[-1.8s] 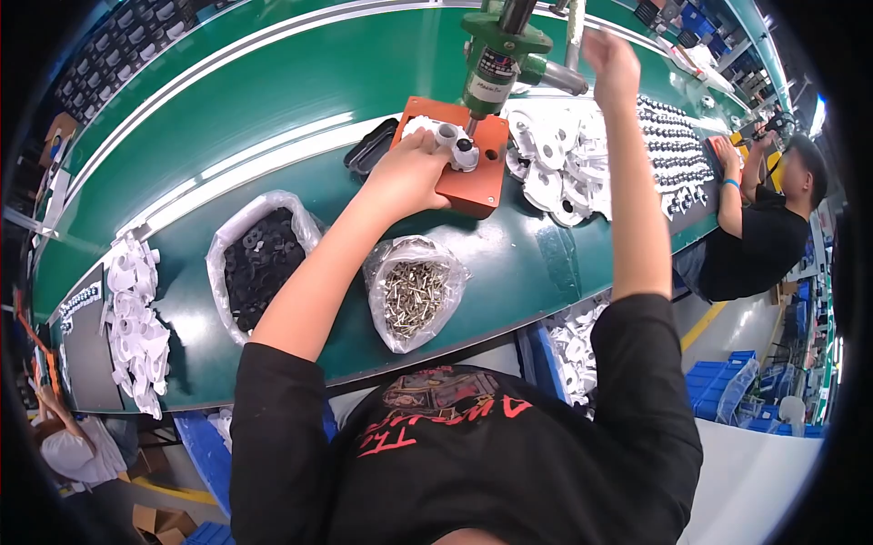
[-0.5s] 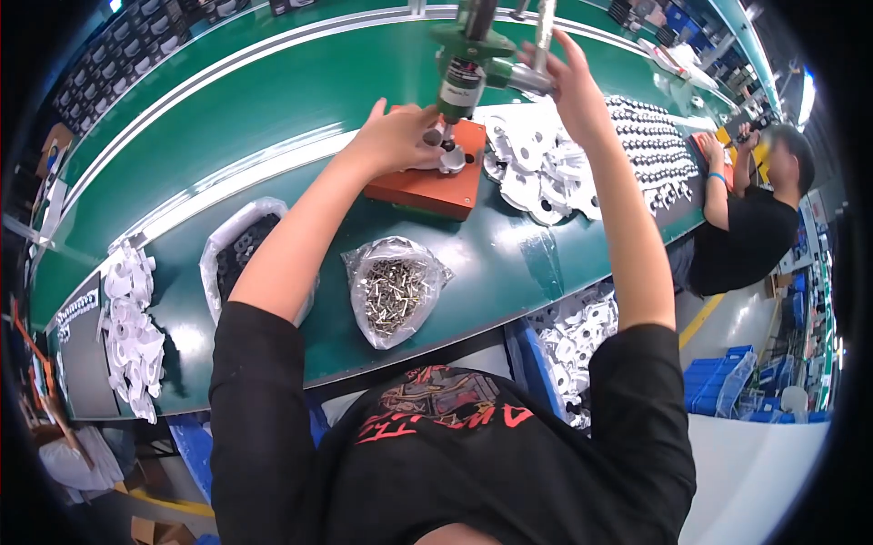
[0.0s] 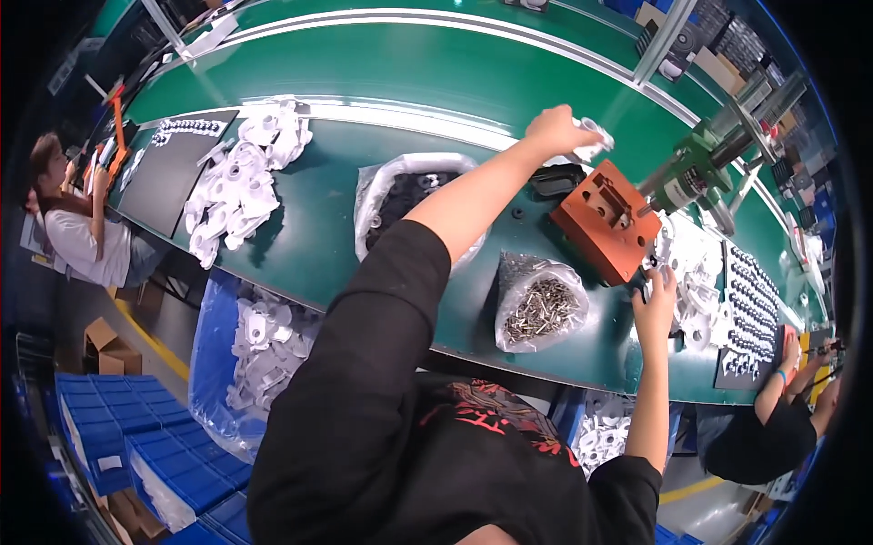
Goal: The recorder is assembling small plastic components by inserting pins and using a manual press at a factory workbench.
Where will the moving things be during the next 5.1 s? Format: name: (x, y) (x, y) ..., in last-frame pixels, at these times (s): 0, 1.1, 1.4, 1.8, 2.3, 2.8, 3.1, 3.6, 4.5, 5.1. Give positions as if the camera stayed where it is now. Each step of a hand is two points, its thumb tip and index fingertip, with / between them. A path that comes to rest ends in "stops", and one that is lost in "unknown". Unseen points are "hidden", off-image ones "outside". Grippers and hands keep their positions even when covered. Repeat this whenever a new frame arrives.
white plastic assembly with black cap: (589, 139) (620, 128) stops
white plastic housing: (277, 136) (277, 140) (349, 130) (561, 281) (548, 256) (594, 185) (619, 206) (617, 212) stops
white plastic cover with round hole: hidden (676, 311) (639, 293) (567, 282) (562, 273) (590, 199) hidden hidden hidden hidden
small metal pin: hidden hidden hidden hidden hidden hidden hidden hidden (580, 283) (631, 285)
left hand: (593, 142)/(562, 122) (262, 154)/(271, 139) (334, 119)/(341, 111) (560, 228)/(561, 255) (534, 224)/(554, 229) (574, 213)/(567, 203) (595, 204)/(600, 201) (605, 219)/(608, 207) (419, 177)/(423, 176) (605, 177)/(590, 167)
right hand: (639, 291)/(650, 270) (693, 300)/(692, 297) (656, 291)/(661, 271) (596, 270)/(595, 253) (583, 259)/(574, 254) (568, 279)/(598, 251) (520, 315)/(525, 297) (523, 310)/(524, 297) (584, 291)/(583, 282) (636, 289)/(637, 283)

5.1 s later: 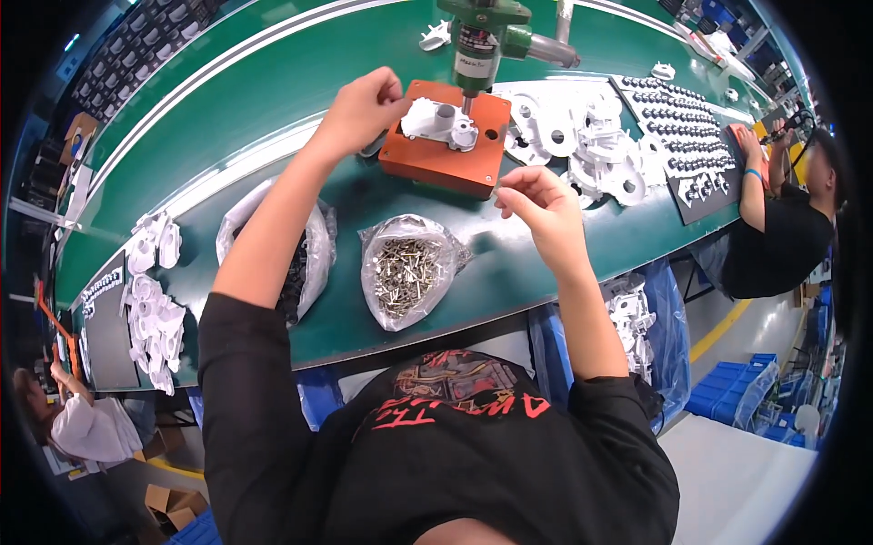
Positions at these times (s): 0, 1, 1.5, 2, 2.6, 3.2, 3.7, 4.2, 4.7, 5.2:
metal press lever with red knob: (563, 19) (563, 19) (563, 19) (563, 19) (634, 25) (583, 12) outside stops
white plastic housing: (438, 124) (438, 124) (439, 123) (439, 124) (460, 120) (444, 119) (386, 73) (348, 42) stops
small metal pin: (495, 189) (468, 121) (464, 123) hidden hidden hidden hidden hidden hidden hidden
white plastic housing: hidden hidden hidden hidden hidden hidden hidden (160, 250) (175, 244) (256, 201)
white plastic cover with round hole: hidden hidden hidden hidden hidden hidden hidden hidden (625, 126) (474, 201)
left hand: (407, 102)/(388, 104) (449, 110)/(443, 93) (442, 182)/(443, 135) (443, 182)/(444, 137) (455, 182)/(451, 130) (440, 125)/(437, 91) (387, 79)/(364, 78) (205, 182)/(187, 168) (179, 239)/(181, 248) (241, 207)/(237, 195)
right hand: (502, 190)/(502, 183) (477, 121)/(479, 116) (471, 131)/(469, 121) (607, 35)/(598, 30) outside outside (590, 116)/(599, 91) (622, 113)/(631, 115) (664, 150)/(628, 112) (482, 220)/(476, 138)

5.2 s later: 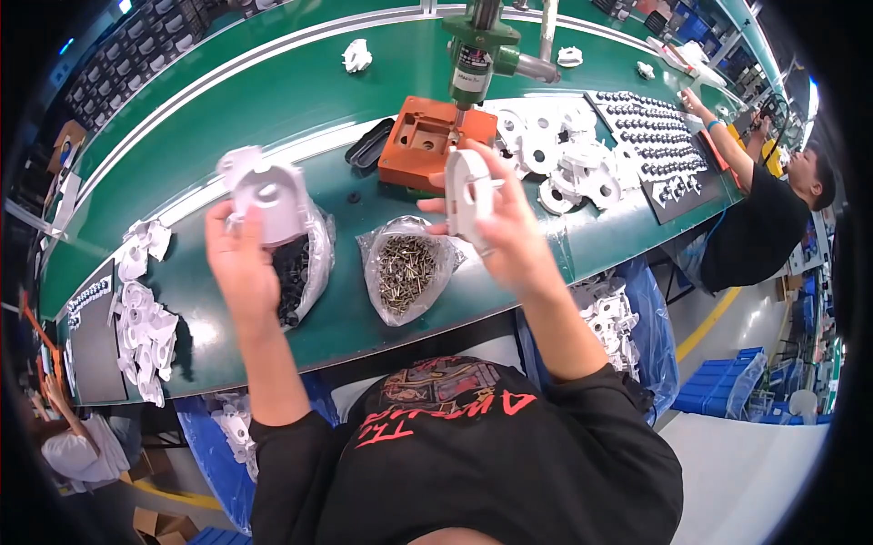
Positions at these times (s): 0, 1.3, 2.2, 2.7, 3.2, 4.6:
white plastic housing: (267, 198) (390, 191) (433, 133) stops
white plastic cover with round hole: (468, 198) (393, 215) hidden hidden hidden hidden
left hand: (247, 207)/(243, 196) (360, 236)/(350, 229) (414, 148)/(417, 141) (273, 223)/(273, 213) (274, 245)/(265, 243) (432, 90)/(423, 91)
right hand: (477, 211)/(468, 144) (390, 277)/(418, 164) (393, 283)/(389, 273) (403, 269)/(394, 263) (399, 278)/(394, 269) (489, 244)/(480, 234)

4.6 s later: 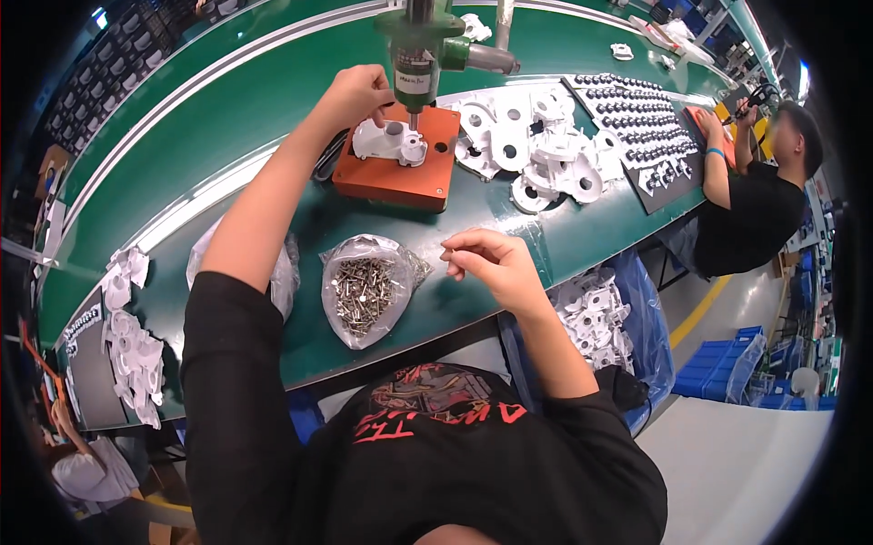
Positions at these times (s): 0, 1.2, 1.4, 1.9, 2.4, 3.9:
small black plastic cap: (386, 105) (410, 132) (412, 135) stops
small metal pin: (446, 251) (472, 240) (473, 240) (463, 238) (461, 157) hidden
left hand: (394, 92)/(386, 93) (407, 116)/(399, 116) (406, 121)/(398, 118) (403, 129)/(405, 125) (393, 182)/(379, 144) (403, 196)/(398, 150)
right hand: (456, 257)/(446, 246) (478, 242)/(468, 234) (479, 241)/(469, 234) (471, 239)/(460, 230) (467, 159)/(467, 151) outside

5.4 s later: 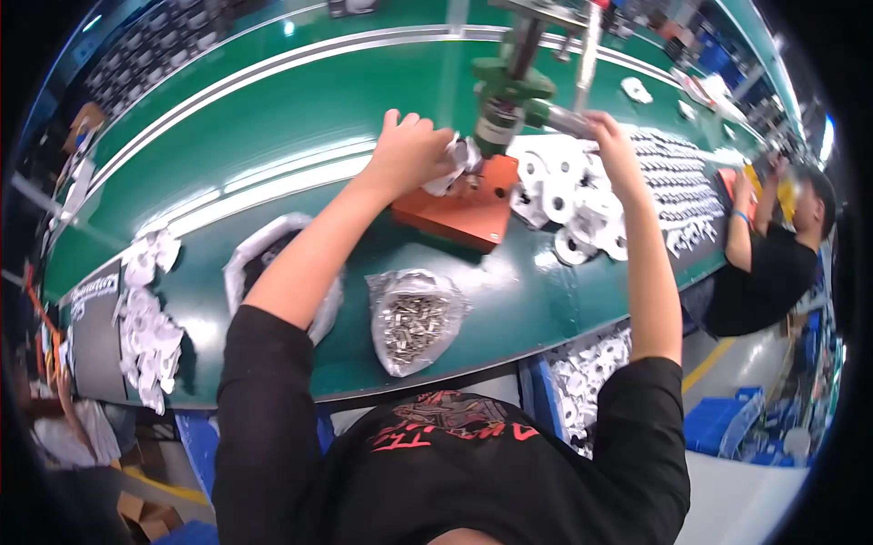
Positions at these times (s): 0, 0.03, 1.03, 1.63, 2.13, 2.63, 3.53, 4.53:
white plastic housing: (453, 161) (442, 153) (333, 132) stops
white plastic housing: hidden hidden (156, 326) (153, 313) (373, 315) (374, 322) (375, 267) (465, 170)
white plastic cover with round hole: hidden hidden (574, 184) (510, 270) (399, 310) (399, 313) (406, 281) hidden
left hand: (448, 169)/(441, 150) (440, 159)/(431, 141) (165, 318)/(152, 320) (159, 302)/(151, 307) (369, 330)/(365, 289) (367, 332)/(369, 290) (392, 308)/(373, 265) (459, 181)/(463, 172)
right hand: (581, 115)/(574, 110) (574, 136)/(576, 125) (600, 196)/(582, 187) (548, 262)/(489, 247) (396, 359)/(403, 271) (400, 359)/(409, 275) (404, 320)/(444, 216) (415, 326)/(406, 311)

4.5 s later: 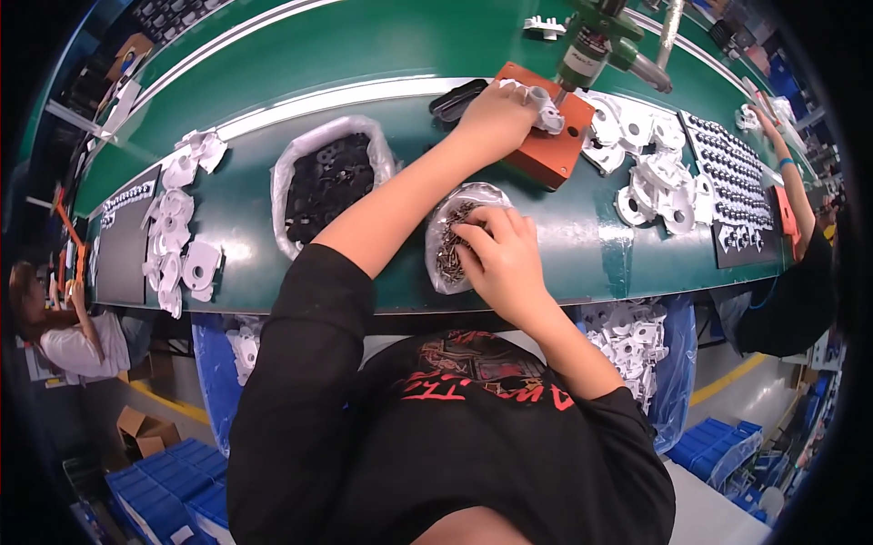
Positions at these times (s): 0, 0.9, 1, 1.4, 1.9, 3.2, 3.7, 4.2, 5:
metal press lever with red knob: (670, 31) (670, 31) (670, 31) (670, 31) (670, 31) (670, 31) (663, 36) (712, 68) (660, 44)
small black plastic cap: hidden hidden hidden (456, 84) (542, 113) stops
small metal pin: hidden hidden hidden hidden (594, 181) (549, 114) hidden hidden hidden
left hand: (528, 115)/(533, 109) (322, 191)/(309, 187) (322, 190)/(311, 185) (449, 82)/(443, 83) (536, 102)/(531, 91) (522, 168)/(530, 109) (527, 170)/(531, 126) (520, 167)/(523, 124) (535, 118)/(527, 90)
right hand: (465, 249)/(459, 230) (468, 240)/(468, 230) (466, 239)/(467, 231) (468, 227)/(471, 220) (594, 184)/(598, 180) (558, 130)/(555, 114) outside (742, 59)/(709, 65) (686, 33)/(664, 28)

